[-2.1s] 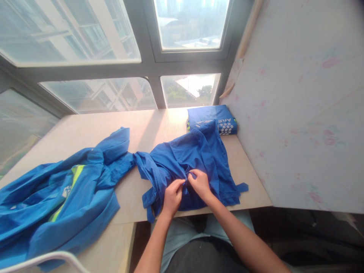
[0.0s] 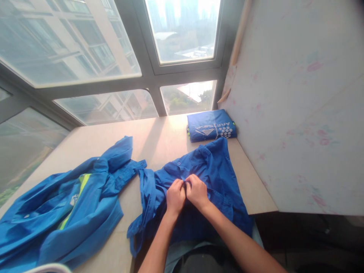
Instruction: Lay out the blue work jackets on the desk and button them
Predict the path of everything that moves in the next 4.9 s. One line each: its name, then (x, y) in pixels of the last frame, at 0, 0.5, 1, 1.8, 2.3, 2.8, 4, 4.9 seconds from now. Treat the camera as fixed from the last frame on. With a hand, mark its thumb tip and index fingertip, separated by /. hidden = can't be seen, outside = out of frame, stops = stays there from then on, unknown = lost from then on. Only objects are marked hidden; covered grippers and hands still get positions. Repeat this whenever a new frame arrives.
blue work jacket with grey mesh lining: (191, 191) (187, 198) (186, 199) (189, 200) (189, 197) (189, 201) (182, 184) (181, 186)
left hand: (182, 184)/(186, 187) (162, 182)/(169, 177) (176, 188)/(175, 193) (182, 177)/(185, 174) (184, 179)/(189, 176) (172, 180)/(176, 180) (177, 181)/(183, 176) (179, 180)/(179, 180)
right hand: (189, 182)/(186, 183) (208, 164)/(204, 164) (195, 178)/(194, 172) (188, 175)/(185, 176) (189, 175)/(188, 176) (201, 170)/(197, 169) (182, 178)/(182, 176) (185, 177)/(182, 177)

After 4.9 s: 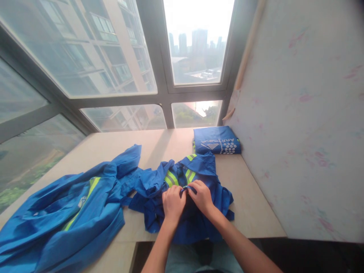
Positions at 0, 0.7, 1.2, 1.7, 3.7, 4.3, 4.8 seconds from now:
blue work jacket with grey mesh lining: (185, 197) (186, 200) (186, 200) (187, 202) (179, 190) (180, 192) (178, 188)
left hand: (184, 191)/(183, 191) (181, 191)/(186, 187) (183, 193)/(187, 190) (184, 198)/(188, 194) (150, 183)/(148, 179) (159, 199)/(155, 187) (179, 229)/(185, 231)
right hand: (190, 188)/(187, 188) (187, 190)/(187, 194) (188, 190)/(187, 191) (195, 186)/(191, 186) (206, 164)/(205, 164) (215, 185)/(215, 178) (199, 226)/(196, 230)

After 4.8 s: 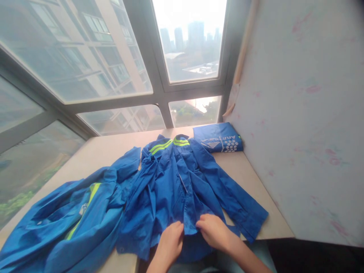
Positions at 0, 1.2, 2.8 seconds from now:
blue work jacket with grey mesh lining: (179, 191) (197, 194) (80, 210)
left hand: (182, 233)/(188, 235) (181, 202)/(178, 189) (108, 205)/(104, 202)
right hand: (202, 229)/(199, 234) (247, 185)/(250, 178) (221, 191)/(217, 190)

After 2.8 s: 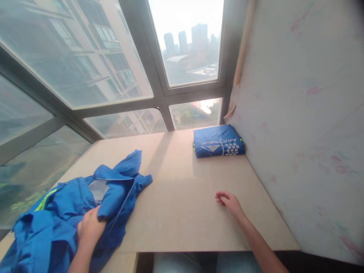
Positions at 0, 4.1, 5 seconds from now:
blue work jacket with yellow stripes: (44, 200) (176, 173) (187, 189)
left hand: (107, 208)/(103, 205) (130, 146)/(128, 140) (165, 214)/(171, 206)

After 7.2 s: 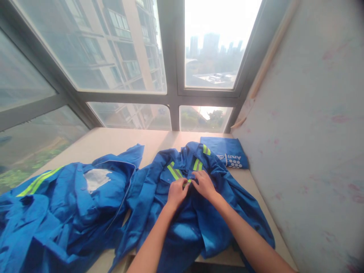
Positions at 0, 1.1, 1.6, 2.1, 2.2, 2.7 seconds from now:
left hand: (188, 184)/(189, 183) (157, 178)/(157, 177) (181, 205)/(182, 200) (193, 257)/(194, 240) (192, 255)/(195, 241) (192, 238)/(195, 239)
right hand: (192, 179)/(192, 175) (217, 147)/(214, 149) (210, 204)/(207, 199) (203, 246)/(208, 233) (200, 238)/(205, 224) (215, 230)/(207, 224)

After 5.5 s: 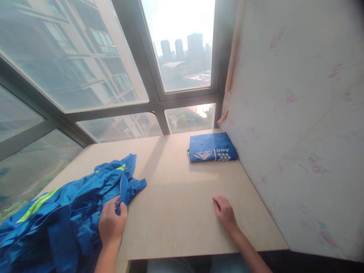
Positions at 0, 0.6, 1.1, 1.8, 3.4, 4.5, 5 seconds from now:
blue work jacket with yellow stripes: (85, 209) (81, 217) stops
folded blue jacket with white logo: (212, 147) (212, 147) (205, 154) (192, 202) (198, 203) (189, 198) (191, 201)
left hand: (124, 204)/(120, 197) (169, 193)/(169, 196) (169, 195)/(171, 198) (164, 195)/(167, 194) (174, 206)/(175, 201) (186, 221)/(183, 211) (171, 213)/(174, 202)
right hand: (216, 202)/(212, 201) (218, 171)/(219, 167) (205, 165)/(206, 160) (199, 170)/(200, 173) (223, 197)/(225, 188) (211, 211)/(208, 203) (216, 202)/(209, 193)

